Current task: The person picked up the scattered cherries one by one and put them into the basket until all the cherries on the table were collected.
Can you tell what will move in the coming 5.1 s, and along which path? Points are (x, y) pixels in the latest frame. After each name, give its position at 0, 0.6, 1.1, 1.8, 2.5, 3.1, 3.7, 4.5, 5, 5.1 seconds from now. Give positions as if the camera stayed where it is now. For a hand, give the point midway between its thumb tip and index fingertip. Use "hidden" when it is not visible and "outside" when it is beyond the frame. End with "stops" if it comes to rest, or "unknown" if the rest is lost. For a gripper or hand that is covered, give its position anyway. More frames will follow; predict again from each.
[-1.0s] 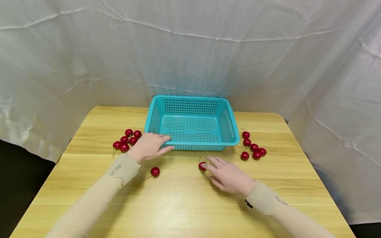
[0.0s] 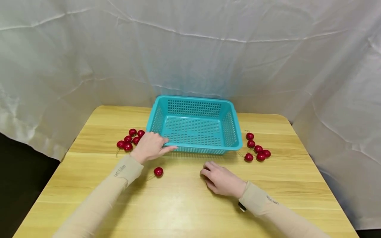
red cherry: hidden (208, 175) (206, 162) (224, 122) (222, 110) (217, 110) (212, 111) (206, 129) stops
right hand: (205, 178) (206, 179) (202, 166) (219, 123) (217, 111) (213, 111) (210, 112) (207, 113) (213, 114) (214, 115)

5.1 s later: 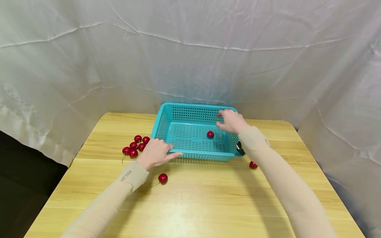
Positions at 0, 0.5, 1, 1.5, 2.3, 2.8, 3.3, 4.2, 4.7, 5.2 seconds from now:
red cherry: (265, 164) (265, 164) (265, 164) (265, 164) (265, 164) (263, 166) (262, 168) (263, 163) (261, 147) (252, 134)
right hand: (218, 120) (235, 122) (258, 138) (267, 158) (262, 165) (260, 168) (262, 172) (263, 167) (259, 150) (248, 135)

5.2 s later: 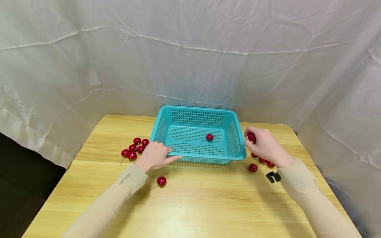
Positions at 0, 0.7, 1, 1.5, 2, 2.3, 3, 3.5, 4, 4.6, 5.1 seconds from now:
red cherry: (251, 137) (240, 114) (237, 110) (231, 110) (227, 114) (225, 116) (223, 119) (222, 119) (223, 141) stops
right hand: (247, 138) (234, 116) (230, 110) (225, 109) (222, 115) (221, 118) (219, 121) (218, 120) (216, 120) (216, 120) (222, 122)

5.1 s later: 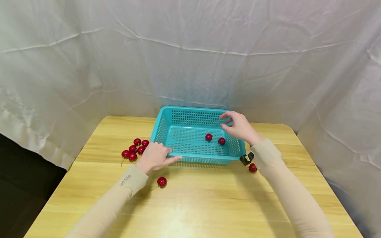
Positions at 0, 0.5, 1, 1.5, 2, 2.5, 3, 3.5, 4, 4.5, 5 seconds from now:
right hand: (222, 122) (235, 129) (254, 141) (263, 156) (254, 165) (250, 168) (248, 171) (247, 173) (249, 173) stops

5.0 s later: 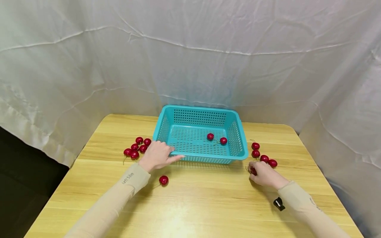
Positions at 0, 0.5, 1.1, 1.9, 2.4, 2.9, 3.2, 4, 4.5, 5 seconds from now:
red cherry: (253, 171) (255, 167) (262, 152) (247, 132) (231, 124) (218, 122) (214, 124) (211, 142) hidden hidden
right hand: (252, 174) (253, 170) (259, 155) (242, 133) (227, 127) (215, 124) (213, 126) (210, 130) stops

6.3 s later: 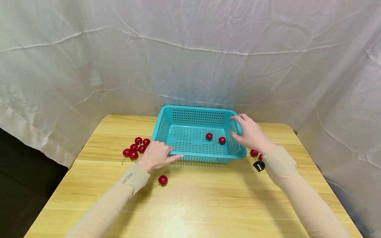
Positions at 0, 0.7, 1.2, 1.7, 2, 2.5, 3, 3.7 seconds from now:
right hand: (232, 125) (264, 140) (265, 154) (266, 162) (266, 165) (267, 169) (268, 170) (269, 166)

